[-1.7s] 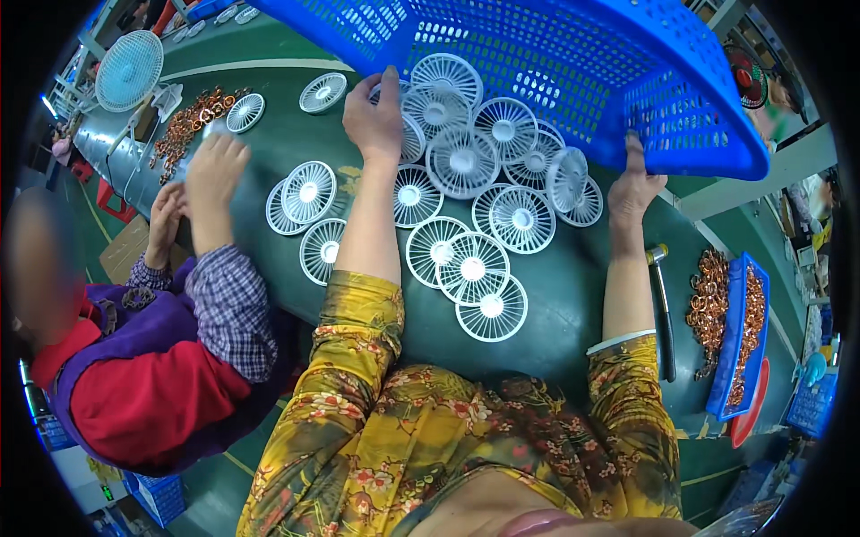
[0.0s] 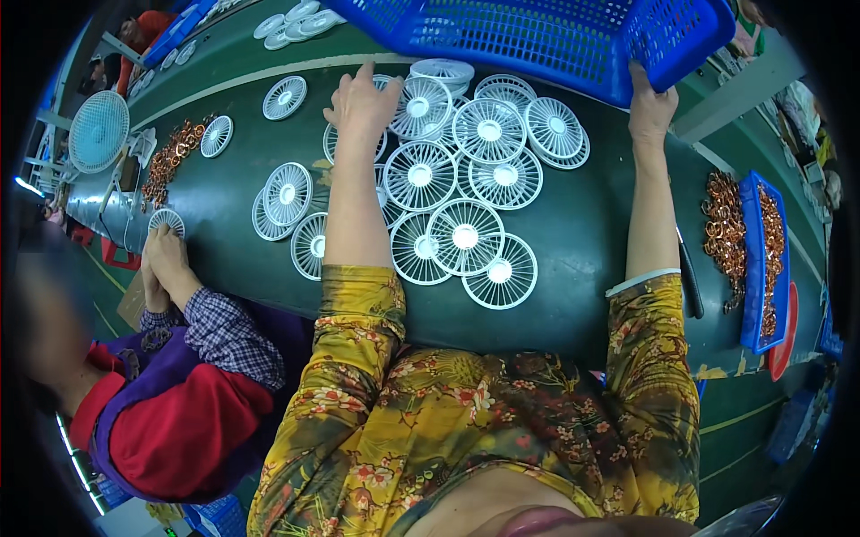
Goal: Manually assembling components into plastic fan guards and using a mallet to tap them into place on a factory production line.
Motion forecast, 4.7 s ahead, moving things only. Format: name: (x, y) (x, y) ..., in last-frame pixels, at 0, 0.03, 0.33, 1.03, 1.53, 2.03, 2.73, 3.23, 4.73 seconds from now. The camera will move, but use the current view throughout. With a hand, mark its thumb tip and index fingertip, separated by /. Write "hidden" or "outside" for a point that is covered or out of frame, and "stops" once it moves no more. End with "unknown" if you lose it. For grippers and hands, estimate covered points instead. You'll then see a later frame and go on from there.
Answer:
small blue plastic basket: (537, 38) (537, 38) (564, 46) (723, 279) (664, 403) (672, 383) (647, 371) (647, 371) (620, 321)
left hand: (398, 79)/(364, 62) (398, 81)/(366, 64) (407, 74)/(378, 59) (492, 104)/(476, 59) (606, 370)/(621, 357) (619, 382)/(633, 366) (552, 345)/(561, 327) (525, 292)/(532, 281) (609, 289)/(610, 277)
right hand: (637, 60)/(640, 55) (637, 60)/(639, 56) (665, 66)/(665, 58) (709, 359)/(722, 354) (626, 388)/(626, 381) (625, 383)/(625, 373) (641, 350)/(638, 341) (677, 195)/(689, 191) (616, 314)/(610, 319)

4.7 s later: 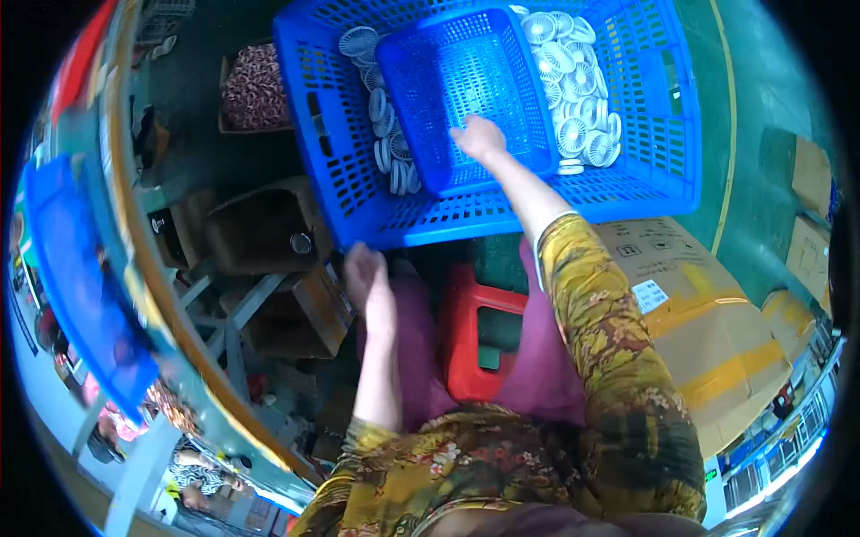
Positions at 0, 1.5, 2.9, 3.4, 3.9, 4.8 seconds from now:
small blue plastic basket: (465, 101) (434, 106) (629, 4) (684, 33) (519, 48) (468, 78)
large blue plastic crate: (490, 114) (482, 106) (689, 90) (683, 94) (485, 105) (480, 112)
heap of white fan guards: (564, 94) (564, 94) (606, 67) (607, 77) (575, 88) (549, 91)
left hand: (374, 256)/(357, 246) (451, 159)/(395, 121) (566, 90)/(485, 45) (563, 45)/(515, 2) (280, 131)/(271, 119) (473, 94)/(461, 93)
right hand: (448, 130)/(463, 128) (649, 96)/(676, 79) (761, 136)/(754, 141) (732, 149)/(729, 154) (514, 88)/(521, 100) (500, 138)/(504, 143)

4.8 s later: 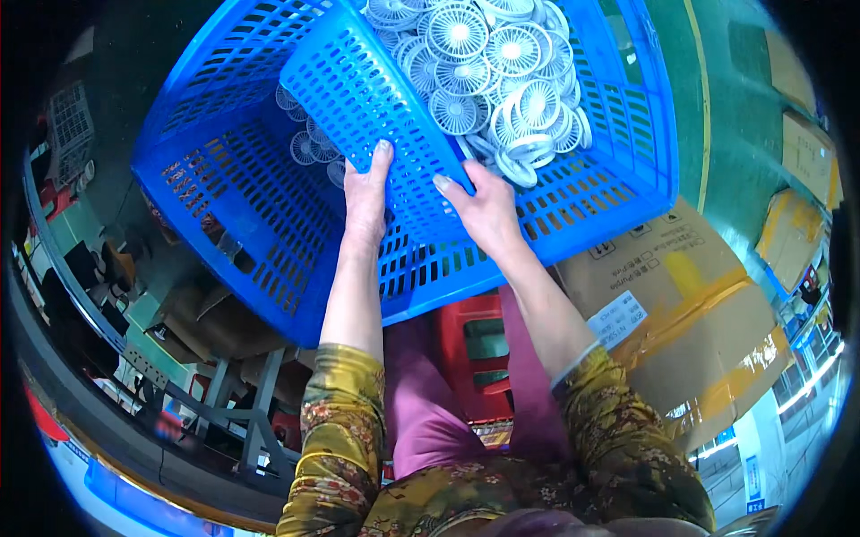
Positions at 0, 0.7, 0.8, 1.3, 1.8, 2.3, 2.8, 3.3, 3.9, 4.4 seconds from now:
small blue plastic basket: (376, 114) (355, 141) (348, 137) (338, 172) (365, 160) (388, 177) (379, 218) (427, 375) outside outside
large blue plastic crate: (403, 154) (409, 144) (410, 139) (230, 443) (409, 172) (376, 177) outside stops
heap of white fan guards: (490, 78) (490, 78) (472, 63) (427, 127) (392, 131) (407, 129) (408, 155) (474, 157) (198, 482) (317, 498)
left hand: (385, 142)/(376, 134) (346, 156)/(315, 162) (392, 157)/(322, 161) (285, 239)/(285, 238) (343, 215)/(341, 209) (351, 250)/(348, 234) (362, 332)/(348, 303) (397, 461)/(380, 439) outside outside
right hand: (434, 185)/(443, 186) (640, 65)/(653, 70) (642, 68)/(647, 71) (467, 384)/(506, 380) (643, 80)/(647, 82) (615, 115)/(648, 98) (603, 197)/(557, 174) (378, 313)/(335, 265) outside outside

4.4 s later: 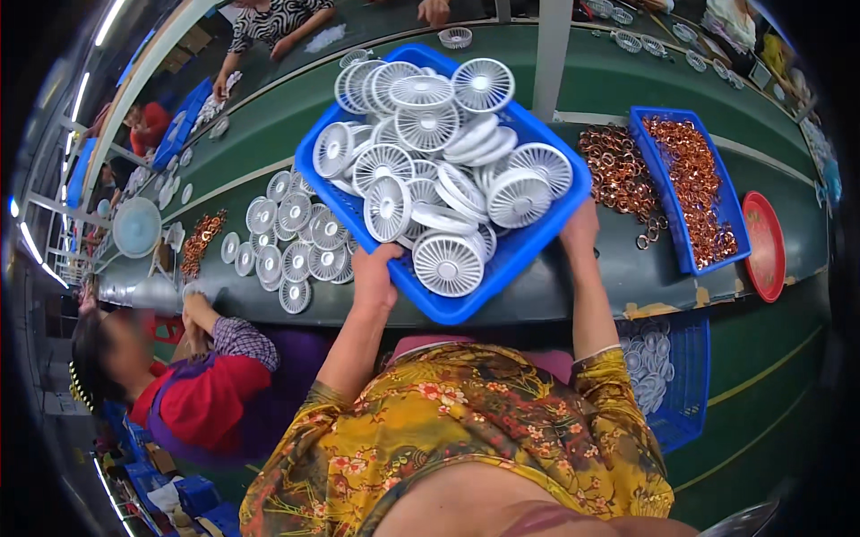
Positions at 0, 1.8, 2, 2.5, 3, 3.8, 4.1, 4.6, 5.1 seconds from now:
small blue plastic basket: (441, 181) (428, 165) (435, 166) (443, 157) (431, 150) (419, 154) (421, 145) (420, 142) (411, 141)
heap of white fan guards: (441, 168) (447, 145) (444, 141) (427, 153) (423, 155) (406, 139) (407, 127) (402, 129) (385, 133)
left hand: (402, 245)/(399, 230) (439, 256)/(424, 220) (456, 248)/(441, 214) (474, 229)/(456, 205) (496, 211)/(469, 199) (406, 255)/(387, 236) (397, 256)/(385, 240) (373, 262)/(363, 249) (358, 255)/(348, 246)
right hand: (558, 203)/(563, 192) (460, 355)/(462, 351) (480, 341)/(481, 336) (529, 316)/(527, 306) (536, 282)/(536, 268) (529, 142)/(527, 128) (532, 124)/(527, 112) (528, 115)/(523, 103) (523, 118)/(516, 108)

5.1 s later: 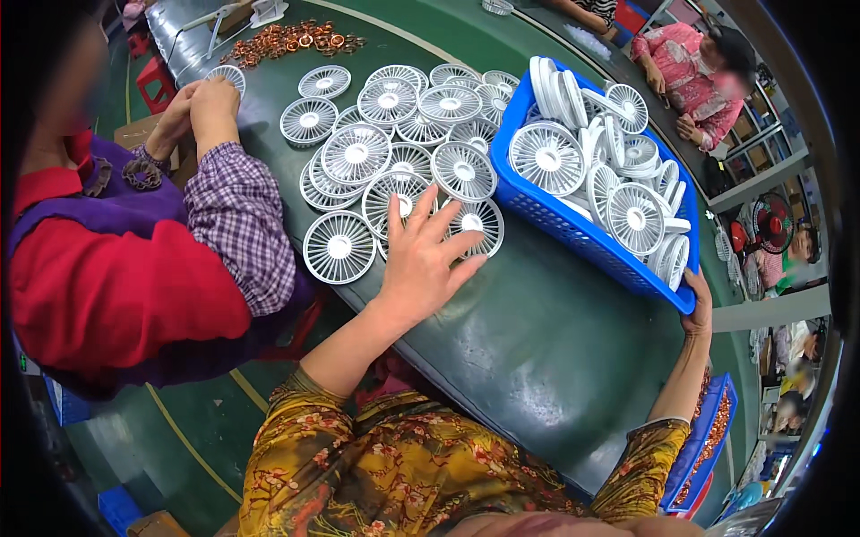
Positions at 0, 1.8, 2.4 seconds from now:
small blue plastic basket: (595, 188) (560, 163) (560, 163)
heap of white fan guards: (602, 164) (629, 196) (629, 196)
handful of copper rings: hidden (676, 336) (607, 337)
left hand: (476, 260)/(476, 240) (511, 133)/(515, 114) (639, 229)/(641, 179)
right hand: (688, 271)/(680, 251) (660, 324)/(671, 326) (618, 331)/(618, 335)

